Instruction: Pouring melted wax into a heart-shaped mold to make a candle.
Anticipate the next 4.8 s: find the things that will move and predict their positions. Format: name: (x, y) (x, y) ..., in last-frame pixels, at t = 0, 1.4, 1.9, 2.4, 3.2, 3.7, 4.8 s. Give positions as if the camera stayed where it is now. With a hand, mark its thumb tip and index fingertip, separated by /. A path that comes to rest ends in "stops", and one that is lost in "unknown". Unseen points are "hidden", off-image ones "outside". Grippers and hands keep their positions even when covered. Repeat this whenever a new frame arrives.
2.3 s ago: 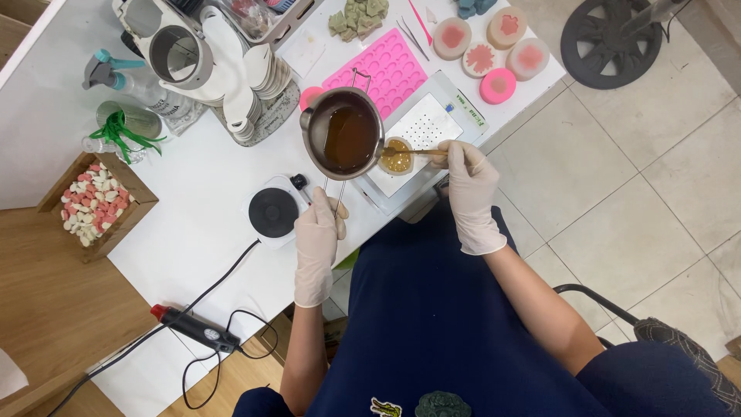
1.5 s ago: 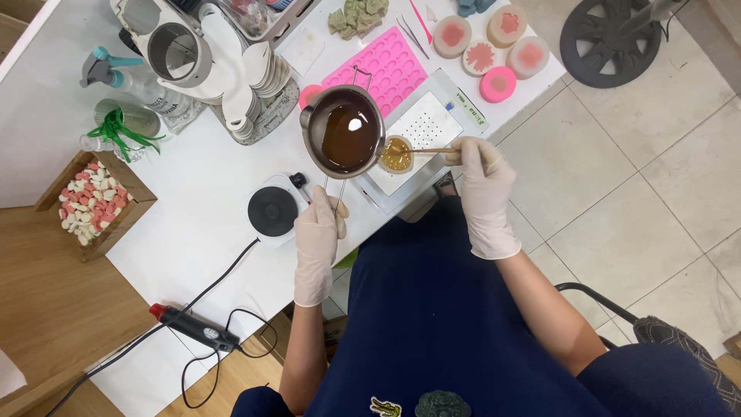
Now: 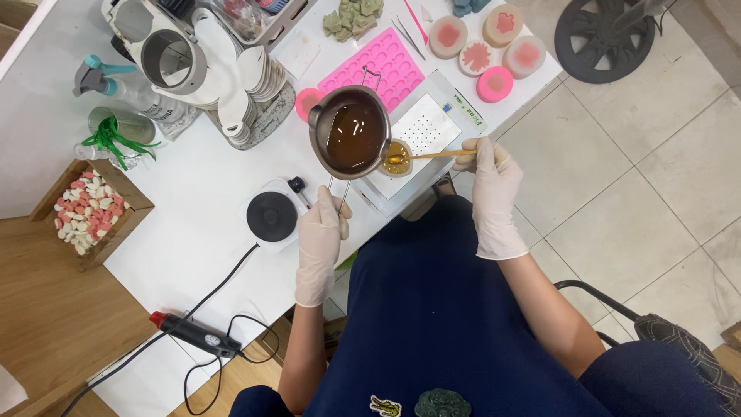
steel melting pot: (350, 133) (357, 136) (347, 136) (346, 137) (352, 140) (365, 140) (358, 135)
long gold spoon: (434, 155) (404, 147) (423, 148) (433, 161) (415, 150) (409, 149) (436, 163)
right hand: (483, 141)/(465, 146) (446, 129)/(432, 135) (472, 128)/(453, 137) (475, 153)/(464, 153) (459, 141)/(447, 140) (454, 127)/(441, 132) (469, 158)/(462, 161)

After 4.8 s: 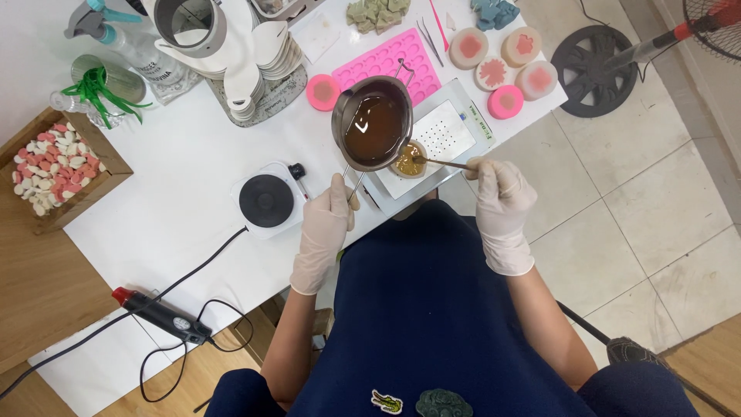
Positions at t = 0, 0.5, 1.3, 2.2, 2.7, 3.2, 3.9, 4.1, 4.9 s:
long gold spoon: (448, 163) (451, 154) (424, 142) (450, 162) (441, 166) (421, 141) (424, 142) (440, 149) (435, 169)
right hand: (482, 163)/(474, 165) (500, 151)/(488, 152) (476, 127)/(455, 134) (498, 155)/(484, 158) (468, 168)/(466, 169) (464, 132)/(451, 133) (474, 125)/(455, 133) (490, 134)/(469, 141) (460, 174)/(460, 174)

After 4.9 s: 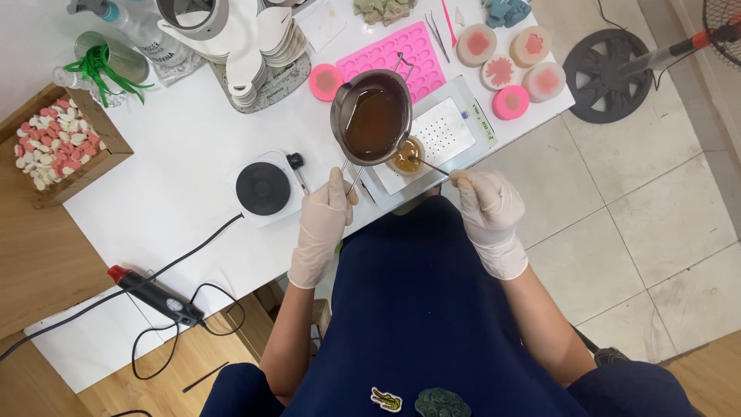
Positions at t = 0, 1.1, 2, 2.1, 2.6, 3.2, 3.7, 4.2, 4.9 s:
long gold spoon: (435, 168) (429, 138) (447, 162) (444, 164) (427, 139) (419, 137) (451, 153) (437, 163) (424, 137)
right hand: (460, 174)/(460, 174) (481, 124)/(461, 132) (481, 169)/(477, 171) (470, 173)/(470, 174) (469, 135)/(458, 134) (470, 121)/(451, 128) (505, 143)/(485, 148) (472, 169)/(469, 172) (472, 129)/(458, 130)

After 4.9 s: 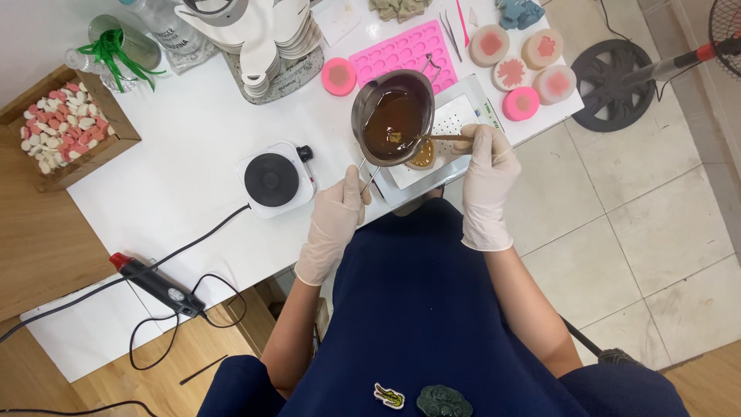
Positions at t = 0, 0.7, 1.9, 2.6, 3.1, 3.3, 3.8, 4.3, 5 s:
steel melting pot: (393, 118) (393, 117) (383, 115) (390, 115) (389, 111) (390, 110) (386, 110) (380, 111) (370, 118)
long gold spoon: (434, 137) (446, 138) (454, 142) (428, 133) (444, 135) (459, 148) (460, 154) (476, 144) (467, 115)
right hand: (482, 129)/(468, 130) (503, 126)/(480, 132) (503, 144)/(492, 144) (478, 119)/(460, 125) (501, 123)/(479, 130) (518, 139)/(495, 143) (508, 155)/(495, 157) (514, 142)/(504, 144) (523, 87)/(503, 98)

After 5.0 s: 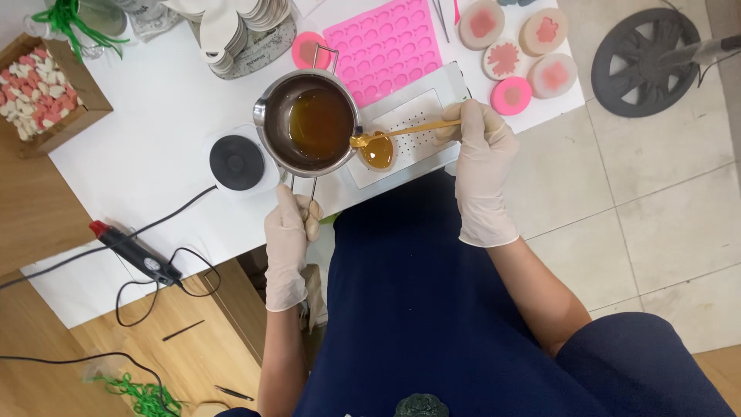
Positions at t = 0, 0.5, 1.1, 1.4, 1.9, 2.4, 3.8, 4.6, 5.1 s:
steel melting pot: (308, 123) (317, 130) (335, 135) (340, 139) (330, 136) (320, 130) (330, 132) (324, 128) (311, 128)
long gold spoon: (408, 131) (381, 124) (399, 129) (405, 133) (422, 143) (412, 163) (394, 138) (410, 177) (395, 185)
left hand: (281, 187)/(317, 215) (290, 192)/(323, 227) (297, 195)/(322, 234) (300, 196)/(322, 236) (292, 192)/(316, 229) (284, 189)/(311, 223) (290, 188)/(315, 226) (283, 186)/(311, 222) (266, 182)/(293, 225)
right hand: (470, 104)/(450, 114) (437, 98)/(421, 108) (454, 109)/(438, 115) (465, 112)/(446, 119) (488, 125)/(468, 131) (476, 158)/(460, 159) (456, 121)/(437, 126) (468, 178)/(456, 177) (448, 193)/(439, 190)

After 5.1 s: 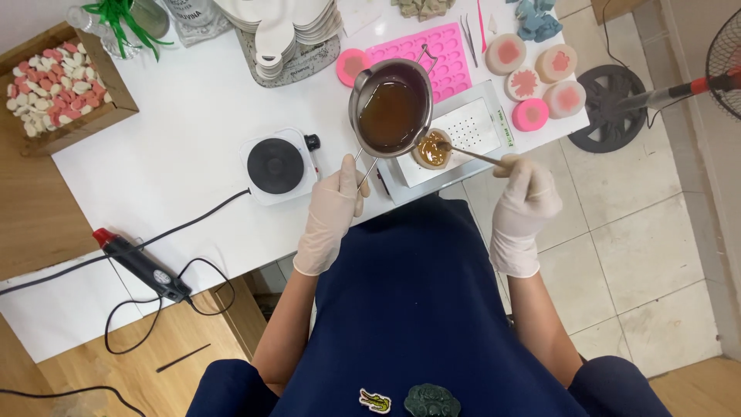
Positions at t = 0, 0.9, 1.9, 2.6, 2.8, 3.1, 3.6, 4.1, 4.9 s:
steel melting pot: (390, 108) (290, 178) (271, 181) (257, 188) stops
long gold spoon: (472, 155) (309, 198) (282, 182) stops
heart-shaped silicone mold: (433, 149) (433, 149) (433, 149) (433, 149) (433, 149) (433, 149) (416, 160) (417, 159) (456, 15)
left hand: (348, 156)/(365, 201) (265, 225)/(292, 252) (254, 227)/(285, 247) (177, 236)/(182, 226) (249, 218)/(250, 197) (394, 211)/(373, 155) (433, 175)/(400, 134) (435, 170)/(404, 137) (474, 68)/outside
right hand: (520, 161)/(507, 162) (343, 196)/(336, 196) (323, 215)/(323, 197) (400, 212)/(409, 188) (418, 213)/(446, 163) (433, 197)/(441, 133) (431, 181)/(419, 130) (432, 178)/(420, 131) (475, 62)/outside

